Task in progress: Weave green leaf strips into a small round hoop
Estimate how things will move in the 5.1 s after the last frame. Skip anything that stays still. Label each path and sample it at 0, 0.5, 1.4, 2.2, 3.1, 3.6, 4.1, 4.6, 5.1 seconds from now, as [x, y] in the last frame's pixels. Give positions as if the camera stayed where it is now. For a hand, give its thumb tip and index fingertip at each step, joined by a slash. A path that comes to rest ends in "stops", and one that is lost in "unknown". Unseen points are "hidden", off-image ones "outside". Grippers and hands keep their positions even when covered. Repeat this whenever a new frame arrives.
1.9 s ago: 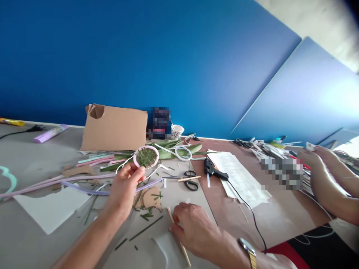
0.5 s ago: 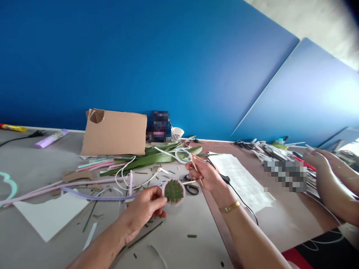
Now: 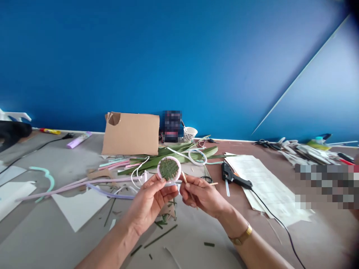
pink hoop woven with green leaf strips: [169, 169] [169, 170] [169, 170] [189, 201] [186, 202] stops
thin wooden stick: [186, 182] [188, 178] [184, 180] [215, 164] [200, 169] [199, 172] [201, 172] [203, 175] [203, 175]
left hand: [168, 180]/[168, 177] [168, 179]/[166, 182] [168, 179]/[166, 183] [188, 204]/[184, 213] [174, 191]/[173, 197] [161, 187]/[165, 188] [160, 187]/[163, 193] [162, 184]/[168, 187] [162, 182]/[168, 181]
right hand: [185, 185]/[179, 188] [188, 178]/[179, 174] [184, 181]/[177, 177] [213, 163]/[208, 160] [202, 176]/[195, 171] [200, 174]/[194, 169] [203, 171]/[196, 168] [197, 160]/[192, 159] [171, 150]/[173, 146]

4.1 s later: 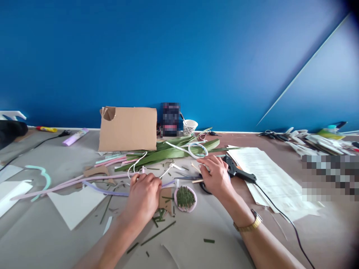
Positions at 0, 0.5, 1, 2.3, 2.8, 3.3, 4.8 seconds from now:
left hand: [157, 183]/[161, 189] [158, 180]/[165, 184] [158, 178]/[164, 177] [164, 176]/[169, 182] [157, 174]/[163, 166] [159, 171]/[164, 163] [159, 172]/[163, 172]
right hand: [202, 166]/[195, 163] [196, 154]/[191, 153] [169, 144]/[170, 140] [175, 174]/[173, 180] [194, 156]/[190, 145] [196, 154]/[190, 147] [187, 153]/[187, 151]

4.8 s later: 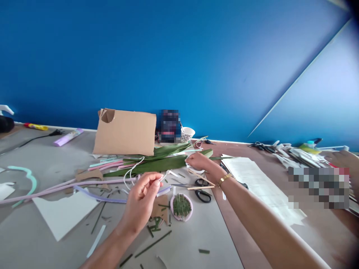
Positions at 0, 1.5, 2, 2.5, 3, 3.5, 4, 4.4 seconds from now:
small piece of white tape: hidden hidden hidden hidden [172, 187] [174, 195] [175, 193] [178, 185]
left hand: [160, 180]/[163, 179] [163, 184]/[165, 184] [162, 184]/[164, 183] [161, 183]/[163, 183] [168, 187]/[171, 186] [176, 195]/[181, 189] [170, 192]/[176, 184] [170, 193]/[176, 180]

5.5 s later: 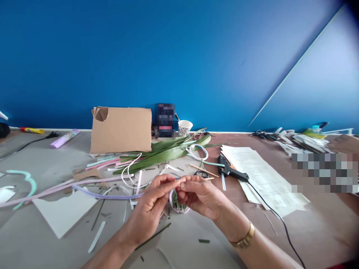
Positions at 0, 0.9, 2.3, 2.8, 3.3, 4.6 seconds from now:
small piece of white tape: hidden hidden [172, 182] [178, 186] [179, 187] [173, 181]
left hand: [168, 193]/[183, 183] [168, 192]/[183, 184] [164, 187]/[169, 174] [168, 192]/[172, 175] [169, 193]/[173, 177] [163, 190]/[168, 173]
right hand: [179, 185]/[180, 189] [179, 186]/[180, 189] [184, 176]/[178, 171] [177, 182]/[179, 186] [175, 182]/[180, 188] [181, 180]/[176, 180]

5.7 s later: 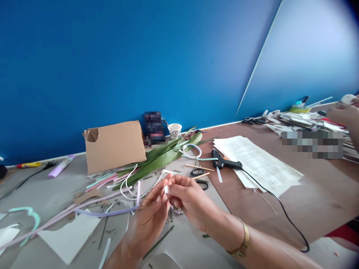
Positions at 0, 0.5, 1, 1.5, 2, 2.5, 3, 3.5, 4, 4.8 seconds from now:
pink hoop woven with green leaf strips: [176, 208] [176, 208] [176, 208] [176, 208] [176, 208] [176, 208] [176, 208] [176, 208] [185, 198] [183, 197]
left hand: [162, 196]/[161, 182] [167, 198]/[169, 186] [164, 193]/[165, 181] [179, 206]/[181, 212] [170, 197]/[172, 207] [164, 194]/[166, 203] [173, 199]/[173, 207] [176, 197]/[178, 204] [178, 199]/[180, 207] [178, 198]/[181, 200]
right hand: [167, 191]/[171, 193] [177, 196]/[179, 199] [201, 205]/[203, 209] [193, 211]/[192, 217] [189, 206]/[191, 211] [192, 209]/[202, 217] [214, 181]/[209, 182] [206, 198]/[196, 198] [196, 208]/[187, 209] [195, 211]/[183, 209]

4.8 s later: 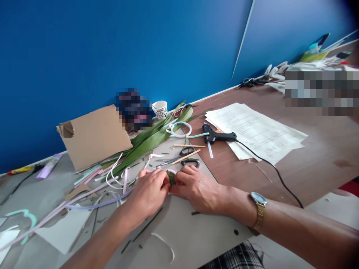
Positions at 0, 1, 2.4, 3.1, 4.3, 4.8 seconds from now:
pink hoop woven with green leaf strips: [171, 179] [169, 180] [170, 181] [171, 185] [122, 166] [127, 166]
thin wooden stick: [190, 146] [190, 146] [190, 146] [190, 146] [190, 146] [181, 147]
left hand: [163, 182]/[167, 184] [152, 193]/[167, 189] [152, 190]/[169, 189] [155, 188]/[161, 180] [112, 174]/[112, 174] [116, 174]/[116, 176]
right hand: [182, 193]/[169, 192] [180, 192]/[168, 194] [179, 190]/[164, 169] [180, 185]/[164, 169] [189, 157]/[185, 160] [189, 152]/[183, 153]

